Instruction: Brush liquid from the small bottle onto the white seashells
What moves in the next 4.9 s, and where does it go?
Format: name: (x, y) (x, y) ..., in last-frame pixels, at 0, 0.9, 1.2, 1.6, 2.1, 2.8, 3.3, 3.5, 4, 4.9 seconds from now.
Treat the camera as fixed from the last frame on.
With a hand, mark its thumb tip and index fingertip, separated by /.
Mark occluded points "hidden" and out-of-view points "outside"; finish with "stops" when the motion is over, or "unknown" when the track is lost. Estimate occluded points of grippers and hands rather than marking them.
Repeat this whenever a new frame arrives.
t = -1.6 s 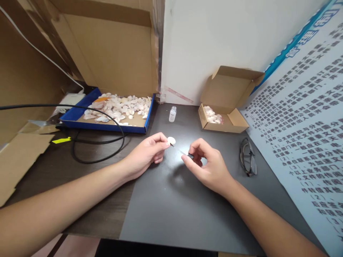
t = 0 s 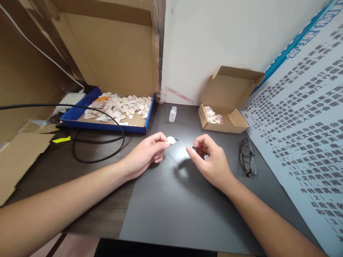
right hand: (187, 151)/(197, 153) (186, 153)/(195, 152) (188, 149)/(197, 150) (189, 151)/(199, 151) (188, 153)/(197, 152) (188, 150)/(195, 150) (187, 150)/(196, 150) (189, 150)/(197, 150) (188, 150)/(203, 154) (190, 148)/(205, 156)

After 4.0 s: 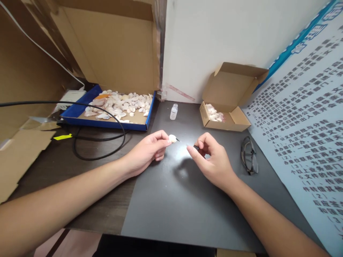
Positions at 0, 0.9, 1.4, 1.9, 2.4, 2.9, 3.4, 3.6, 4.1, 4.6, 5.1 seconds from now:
right hand: (190, 148)/(204, 152) (191, 146)/(207, 154) (188, 151)/(205, 157) (188, 151)/(204, 157) (190, 148)/(206, 156) (188, 149)/(204, 157) (190, 149)/(206, 157) (189, 153)/(207, 162) (189, 151)/(206, 159) stops

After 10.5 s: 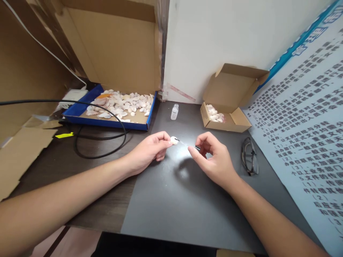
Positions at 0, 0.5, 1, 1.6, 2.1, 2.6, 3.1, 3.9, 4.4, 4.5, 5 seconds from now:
right hand: (189, 149)/(199, 150) (189, 151)/(199, 151) (190, 149)/(200, 149) (190, 149)/(199, 150) (191, 147)/(199, 149) (189, 150)/(198, 151) (190, 150)/(198, 151) (191, 147)/(200, 146) (191, 144)/(201, 144) (193, 143)/(202, 144) (192, 146)/(201, 147)

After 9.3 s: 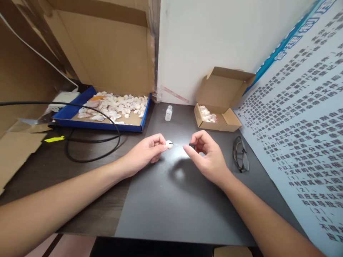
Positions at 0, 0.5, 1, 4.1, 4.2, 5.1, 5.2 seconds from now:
thin applicator brush with black cap: (182, 145) (182, 147) (188, 139) hidden hidden (184, 142) (185, 142)
left hand: (171, 146)/(163, 150) (173, 147)/(164, 150) (172, 146)/(163, 150) (209, 187)/(225, 171) (182, 163)/(199, 156) (137, 119)/(138, 119) (138, 117)/(138, 119)

